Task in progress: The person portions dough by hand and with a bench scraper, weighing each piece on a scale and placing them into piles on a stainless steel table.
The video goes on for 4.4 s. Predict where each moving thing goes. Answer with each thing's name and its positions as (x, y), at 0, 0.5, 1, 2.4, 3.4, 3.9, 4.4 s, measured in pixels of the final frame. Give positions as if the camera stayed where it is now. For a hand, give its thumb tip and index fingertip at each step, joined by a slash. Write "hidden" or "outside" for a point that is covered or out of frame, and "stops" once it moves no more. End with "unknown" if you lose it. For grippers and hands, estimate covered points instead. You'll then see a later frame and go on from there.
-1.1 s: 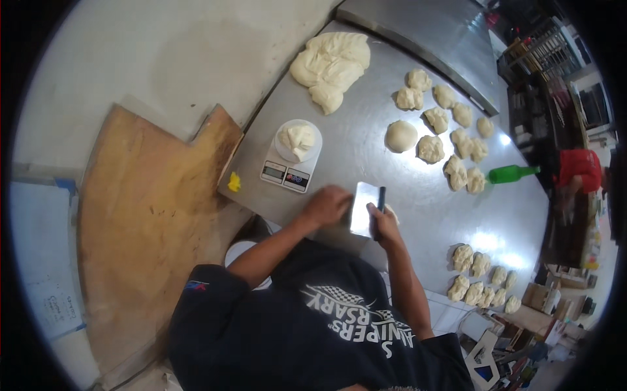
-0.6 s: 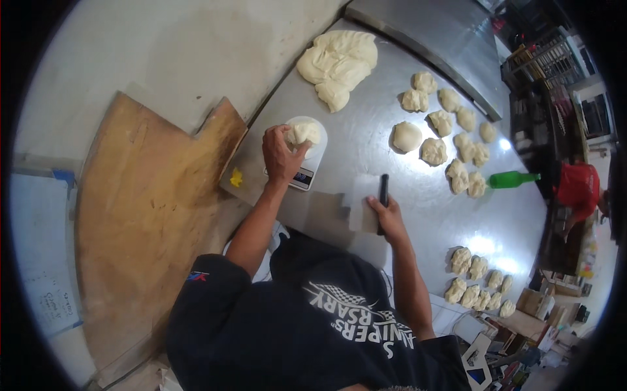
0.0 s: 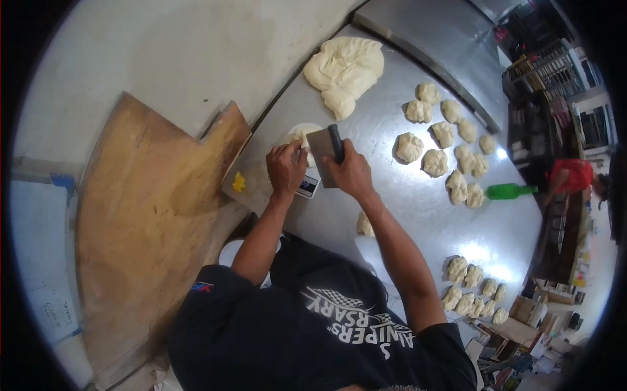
metal bench scraper with black handle: (325, 154) (318, 152) (332, 142) (390, 200) (377, 229) (375, 228) (383, 232)
small pinch of dough: hidden hidden hidden hidden (360, 219) (358, 199) hidden
left hand: (305, 150)/(300, 143) (296, 144)/(296, 141) (346, 213)/(350, 207) (360, 213)/(366, 206) (361, 221)/(358, 219) (356, 202)/(359, 194) (321, 165)/(323, 138)
right hand: (327, 158)/(342, 152) (320, 154)/(335, 147) (332, 141)/(346, 140) (390, 195)/(394, 195) (376, 227)/(384, 228) (374, 227)/(384, 229) (381, 232)/(388, 231)

